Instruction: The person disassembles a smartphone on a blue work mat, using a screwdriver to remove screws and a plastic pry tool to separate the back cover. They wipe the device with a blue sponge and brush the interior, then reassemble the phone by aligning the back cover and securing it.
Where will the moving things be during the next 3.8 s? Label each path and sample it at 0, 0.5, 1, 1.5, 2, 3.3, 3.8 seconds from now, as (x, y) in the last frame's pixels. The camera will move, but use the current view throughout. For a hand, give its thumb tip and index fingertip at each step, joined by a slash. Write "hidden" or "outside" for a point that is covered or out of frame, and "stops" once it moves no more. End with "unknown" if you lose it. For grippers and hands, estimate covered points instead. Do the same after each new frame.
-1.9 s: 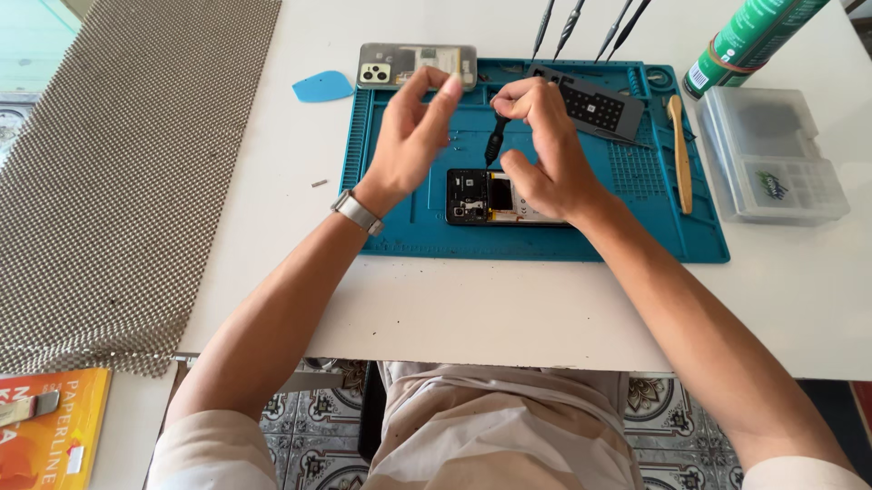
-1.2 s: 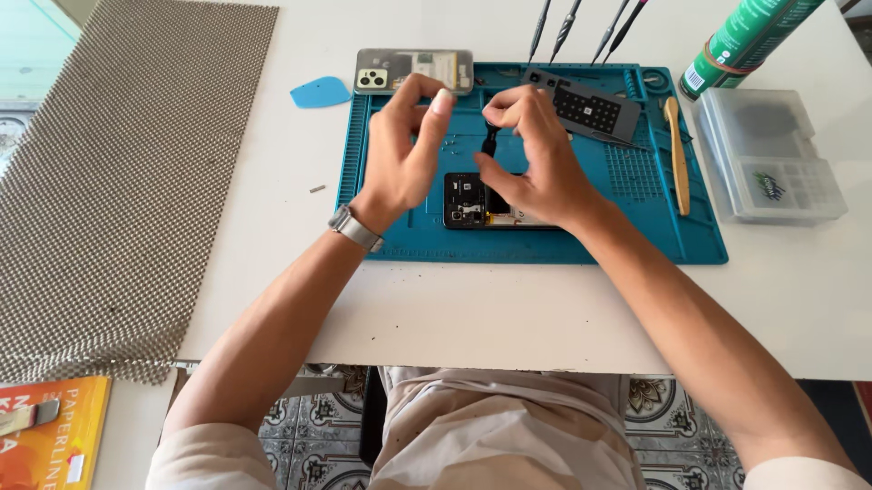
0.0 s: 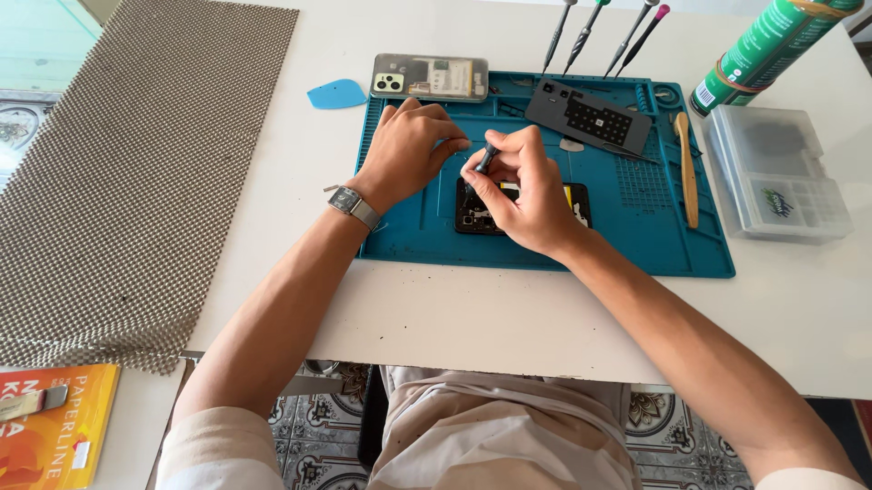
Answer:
left hand: (461, 146)/(460, 143) (466, 135)/(463, 136) (450, 114)/(468, 168) (428, 76)/(464, 126) (423, 96)/(483, 150) (429, 85)/(460, 134) (462, 120)/(461, 155)
right hand: (469, 176)/(492, 148) (462, 176)/(480, 150) (475, 161)/(486, 160) (474, 168)/(488, 165) (468, 175)/(482, 174) (470, 172)/(488, 119) (469, 182)/(480, 130)

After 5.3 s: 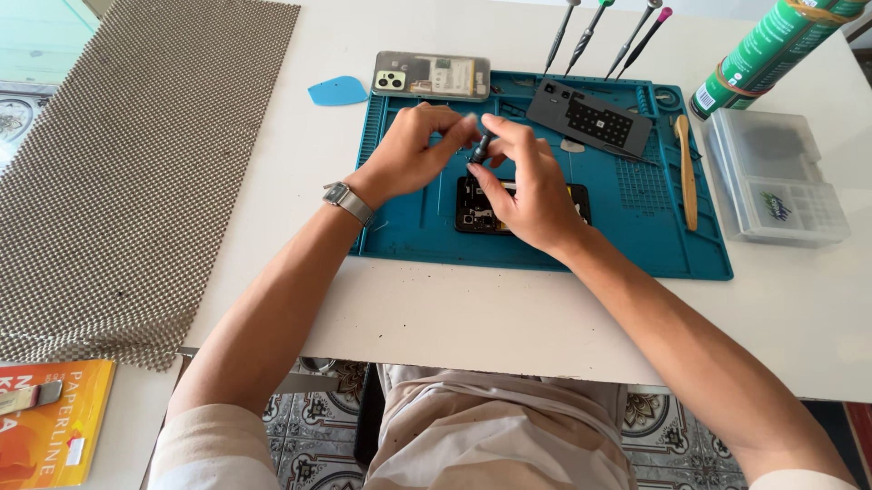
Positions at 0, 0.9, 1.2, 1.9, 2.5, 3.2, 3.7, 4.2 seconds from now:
dark metal precision screwdriver: (480, 150) (476, 154) (473, 157) (477, 157) (477, 154) (518, 125) (519, 140) (510, 145)
left hand: (472, 126)/(471, 140) (433, 89)/(479, 126) (448, 94)/(468, 146) (446, 87)/(459, 147) (460, 95)/(455, 155) (475, 133)/(479, 154) (469, 149)/(467, 140) (479, 156)/(469, 152)
right hand: (471, 170)/(486, 122) (483, 152)/(480, 129) (479, 157)/(478, 138) (484, 157)/(486, 144) (481, 160)/(482, 144) (508, 133)/(537, 105) (510, 151)/(525, 117) (501, 159)/(511, 126)

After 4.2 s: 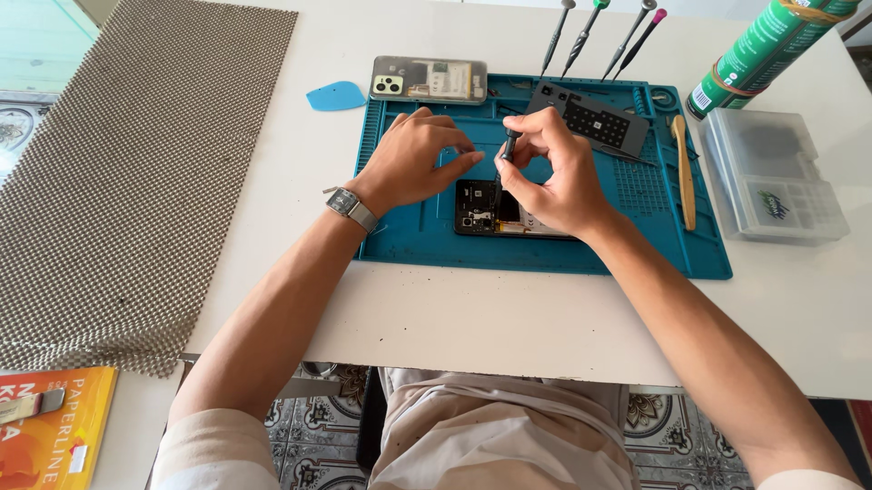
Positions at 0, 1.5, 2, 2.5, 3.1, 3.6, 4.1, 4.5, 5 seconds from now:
dark metal precision screwdriver: (508, 148) (501, 170) (500, 172) (505, 173) (499, 156) (509, 154) (520, 145) (536, 129) (505, 162)
left hand: (478, 160)/(467, 156) (481, 128)/(502, 155) (463, 109)/(441, 179) (481, 134)/(490, 169) (467, 121)/(453, 163) (471, 202)/(482, 188) (479, 207)/(487, 199) (481, 182)/(476, 175) (481, 157)/(479, 151)
right hand: (500, 162)/(508, 130) (503, 152)/(518, 160) (496, 159)/(514, 168) (504, 150)/(523, 165) (488, 175)/(496, 137) (497, 164)/(513, 126) (506, 155)/(528, 119) (524, 128)/(556, 98) (494, 173)/(508, 140)

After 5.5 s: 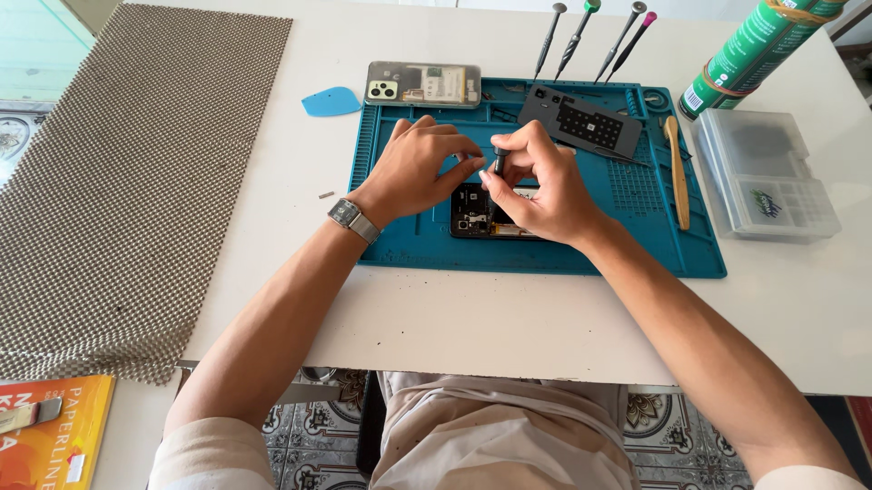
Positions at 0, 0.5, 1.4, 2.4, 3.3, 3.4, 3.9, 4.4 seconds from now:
dark metal precision screwdriver: (497, 166) (493, 174) (494, 175) (499, 180) (494, 174) (490, 171) (527, 132) (526, 131)
left hand: (477, 165)/(475, 162) (484, 150)/(482, 158) (458, 127)/(494, 154) (454, 129)/(484, 174) (436, 101)/(438, 170) (452, 109)/(459, 167) (489, 186)/(490, 183) (455, 152)/(459, 146)
right hand: (487, 178)/(500, 149) (476, 190)/(492, 166) (489, 186)/(504, 185) (496, 181)/(511, 178) (478, 186)/(497, 171) (480, 184)/(486, 156) (525, 126)/(554, 99) (524, 125)/(554, 102)

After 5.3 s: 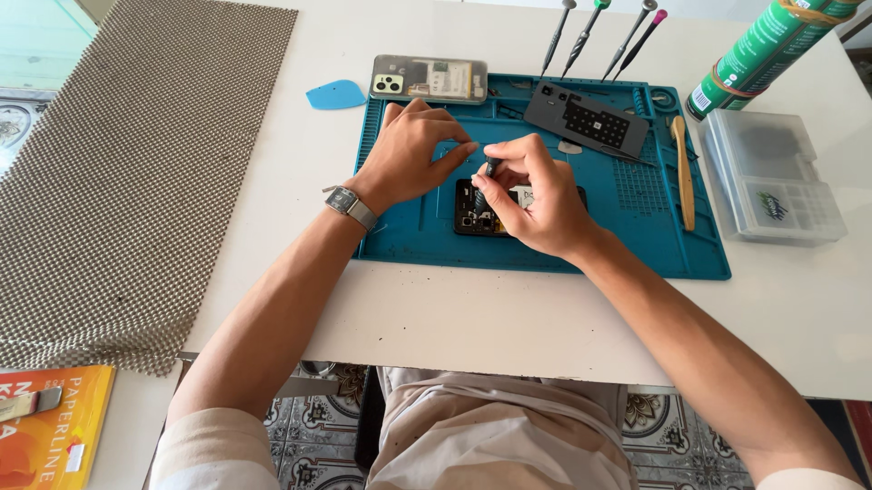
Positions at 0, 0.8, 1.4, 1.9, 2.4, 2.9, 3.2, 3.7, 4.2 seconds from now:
dark metal precision screwdriver: (486, 177) (500, 186) (507, 192) (503, 192) (497, 191) (494, 195) (496, 183) (531, 147) (572, 117)
left hand: (470, 152)/(465, 144) (462, 112)/(481, 180) (468, 118)/(482, 179) (478, 123)/(492, 165) (470, 124)/(496, 169) (469, 121)/(472, 182) (482, 138)/(505, 143) (480, 156)/(481, 164) (475, 163)/(471, 157)
right hand: (478, 182)/(491, 156) (497, 182)/(504, 181) (495, 185)/(515, 187) (482, 202)/(502, 199) (482, 203)/(500, 199) (481, 206)/(500, 202) (474, 211)/(492, 183) (515, 143)/(541, 118) (551, 112)/(585, 90)

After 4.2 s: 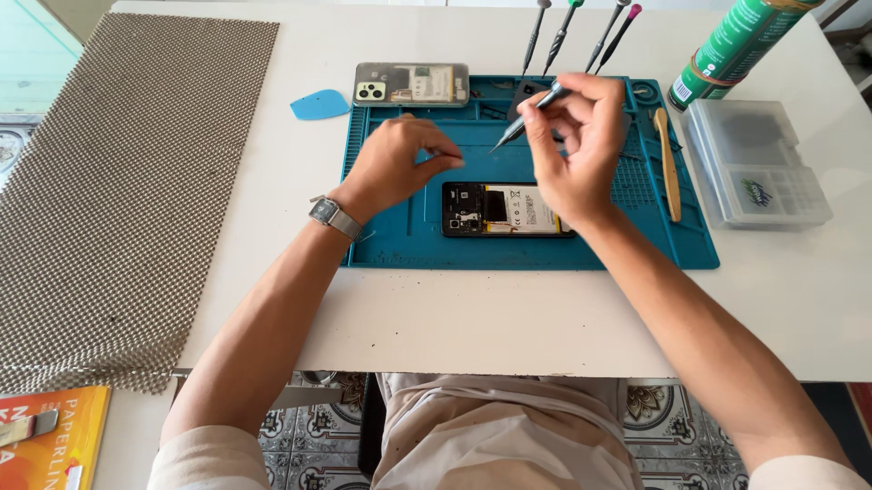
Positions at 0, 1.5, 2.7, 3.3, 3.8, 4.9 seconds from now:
dark metal precision screwdriver: (531, 114) (523, 165) stops
opened black smartphone with exposed battery: (508, 210) (516, 205) (491, 184) stops
left hand: (459, 163)/(455, 158) (476, 239)/(480, 169) (479, 143)/(500, 201) (480, 146)/(498, 200) (480, 149)/(499, 199) (480, 150)/(510, 192)
right hand: (528, 110)/(560, 86) (516, 207)/(533, 192) (510, 150)/(502, 99) (510, 150)/(501, 105) (510, 155)/(504, 113) (509, 155)/(502, 118)

